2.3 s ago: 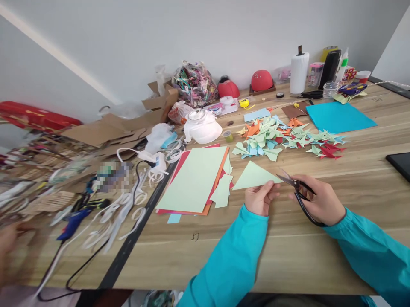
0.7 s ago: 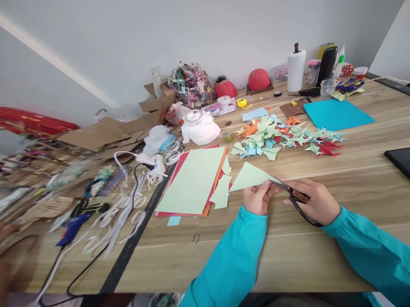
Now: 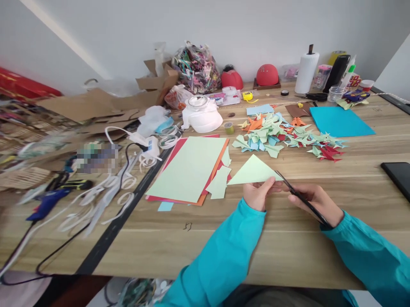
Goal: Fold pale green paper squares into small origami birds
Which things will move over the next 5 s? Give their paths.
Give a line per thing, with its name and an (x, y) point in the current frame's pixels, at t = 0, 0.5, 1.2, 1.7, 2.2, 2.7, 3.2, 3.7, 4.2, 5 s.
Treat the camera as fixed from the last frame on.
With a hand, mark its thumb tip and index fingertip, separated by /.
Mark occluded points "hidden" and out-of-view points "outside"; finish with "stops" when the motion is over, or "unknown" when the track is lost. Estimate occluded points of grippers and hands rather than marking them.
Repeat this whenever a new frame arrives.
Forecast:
left hand: (277, 177)/(273, 174) (276, 175)/(273, 177) (278, 177)/(275, 178) (277, 176)/(274, 178) (277, 176)/(275, 178) (277, 176)/(274, 178) (277, 176)/(274, 178) (277, 176)/(274, 178) (264, 170)/(265, 172) (263, 169)/(261, 170)
right hand: (288, 198)/(281, 193) (287, 197)/(283, 194) (287, 198)/(283, 196) (286, 197)/(283, 196) (286, 199)/(284, 197) (286, 199)/(283, 196) (287, 199)/(283, 195) (286, 200)/(283, 196) (286, 202)/(284, 196) (305, 190)/(287, 188)

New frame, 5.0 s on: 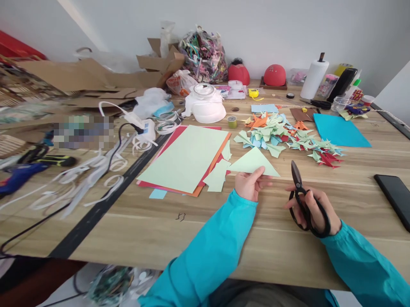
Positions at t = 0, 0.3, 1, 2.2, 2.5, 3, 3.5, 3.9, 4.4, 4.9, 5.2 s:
pale green paper square: (255, 161) (256, 162) (261, 168) (266, 170) (266, 170) (266, 170) (266, 170) (264, 170) (269, 170) stops
left hand: (267, 167)/(263, 168) (269, 169)/(266, 171) (276, 173)/(272, 177) (281, 177)/(278, 182) (281, 177)/(278, 182) (281, 176)/(277, 181) (281, 177)/(276, 180) (275, 173)/(274, 178) (278, 177)/(278, 178) (273, 171)/(270, 172) (270, 170)/(269, 171)
right hand: (306, 192)/(286, 188) (295, 197)/(281, 194) (287, 199)/(280, 197) (286, 196)/(279, 195) (287, 197)/(280, 195) (286, 197)/(279, 196) (286, 198)/(281, 198) (285, 201)/(282, 195) (291, 193)/(290, 182) (297, 188)/(292, 181) (299, 192)/(286, 192)

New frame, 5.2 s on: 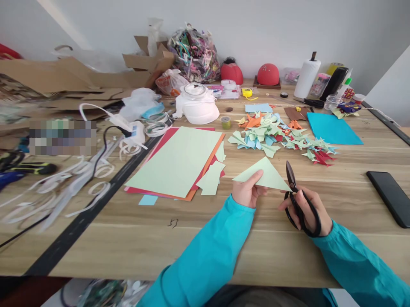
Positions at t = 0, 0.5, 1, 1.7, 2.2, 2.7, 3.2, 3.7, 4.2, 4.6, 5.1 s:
left hand: (265, 171)/(263, 172) (264, 170)/(262, 171) (268, 172)/(265, 174) (266, 171)/(263, 174) (271, 175)/(269, 180) (272, 176)/(269, 179) (272, 176)/(269, 179) (271, 176)/(270, 180) (271, 176)/(269, 179) (271, 175)/(269, 179) (265, 172)/(264, 175)
right hand: (294, 193)/(281, 193) (283, 200)/(277, 195) (284, 199)/(278, 198) (284, 201)/(277, 199) (282, 203)/(292, 213) (282, 203)/(293, 212) (282, 202)/(293, 211) (282, 201)/(292, 211) (282, 202)/(290, 210) stops

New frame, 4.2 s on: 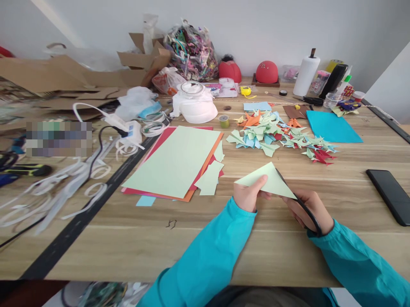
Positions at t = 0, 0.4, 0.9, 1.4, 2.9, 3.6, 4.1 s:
black scissors: (299, 200) (298, 200) (298, 200) (296, 192) (299, 201) stops
left hand: (270, 175)/(268, 179) (270, 175)/(268, 178) (264, 172)/(263, 174) (259, 168)/(257, 170) (267, 173)/(264, 175) stops
right hand: (282, 202)/(289, 210) (281, 201)/(289, 210) (280, 202)/(287, 209) (290, 190)/(282, 186) (281, 202)/(279, 198) stops

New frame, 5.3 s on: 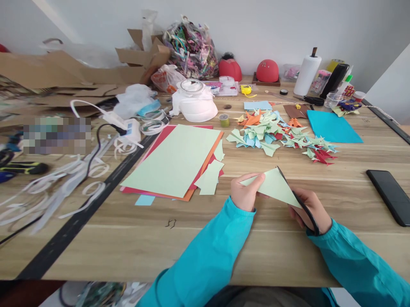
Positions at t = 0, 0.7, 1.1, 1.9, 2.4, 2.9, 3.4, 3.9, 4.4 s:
pale green paper square: (274, 184) (274, 184) (273, 184) (273, 184) (273, 184) (268, 174) (257, 162) (267, 170) (268, 172)
black scissors: (299, 200) (299, 200) (299, 200) (299, 200) (297, 197) (302, 178) (329, 178) (329, 186) (329, 186)
left hand: (267, 173)/(265, 175) (268, 173)/(265, 175) (268, 173)/(265, 175) (267, 172)/(265, 175) (266, 172)/(265, 174) (261, 167)/(258, 166) (249, 163)/(247, 161) (257, 171)/(257, 169) (262, 173)/(262, 171)
right hand: (284, 202)/(278, 198) (284, 203)/(278, 198) (284, 203)/(279, 200) (285, 202)/(279, 200) (285, 195)/(280, 193) (301, 181)/(303, 173) (326, 181)/(326, 175) (287, 174)/(281, 166) (288, 171)/(284, 184)

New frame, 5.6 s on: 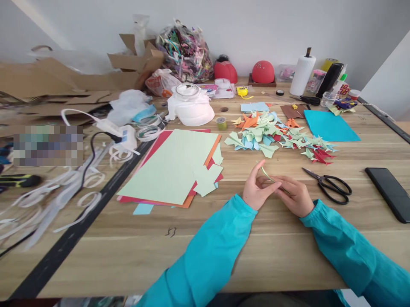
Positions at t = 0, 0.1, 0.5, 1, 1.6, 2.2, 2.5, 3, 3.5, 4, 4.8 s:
left hand: (281, 185)/(266, 160) (280, 183)/(265, 160) (279, 183)/(265, 159) (277, 189)/(267, 160) (272, 180)/(264, 159) (264, 176)/(266, 166) (263, 174)/(266, 166) (260, 180)/(266, 171) (253, 192)/(262, 186) (258, 183)/(255, 191) (256, 180)/(252, 186)
right hand: (276, 189)/(268, 180) (275, 192)/(267, 181) (281, 180)/(270, 178) (277, 191)/(273, 183) (286, 176)/(285, 180) (292, 173)/(292, 160) (289, 181)/(273, 176) (285, 180)/(274, 175) (287, 185)/(276, 182) (282, 183)/(286, 191) (281, 181)/(287, 187)

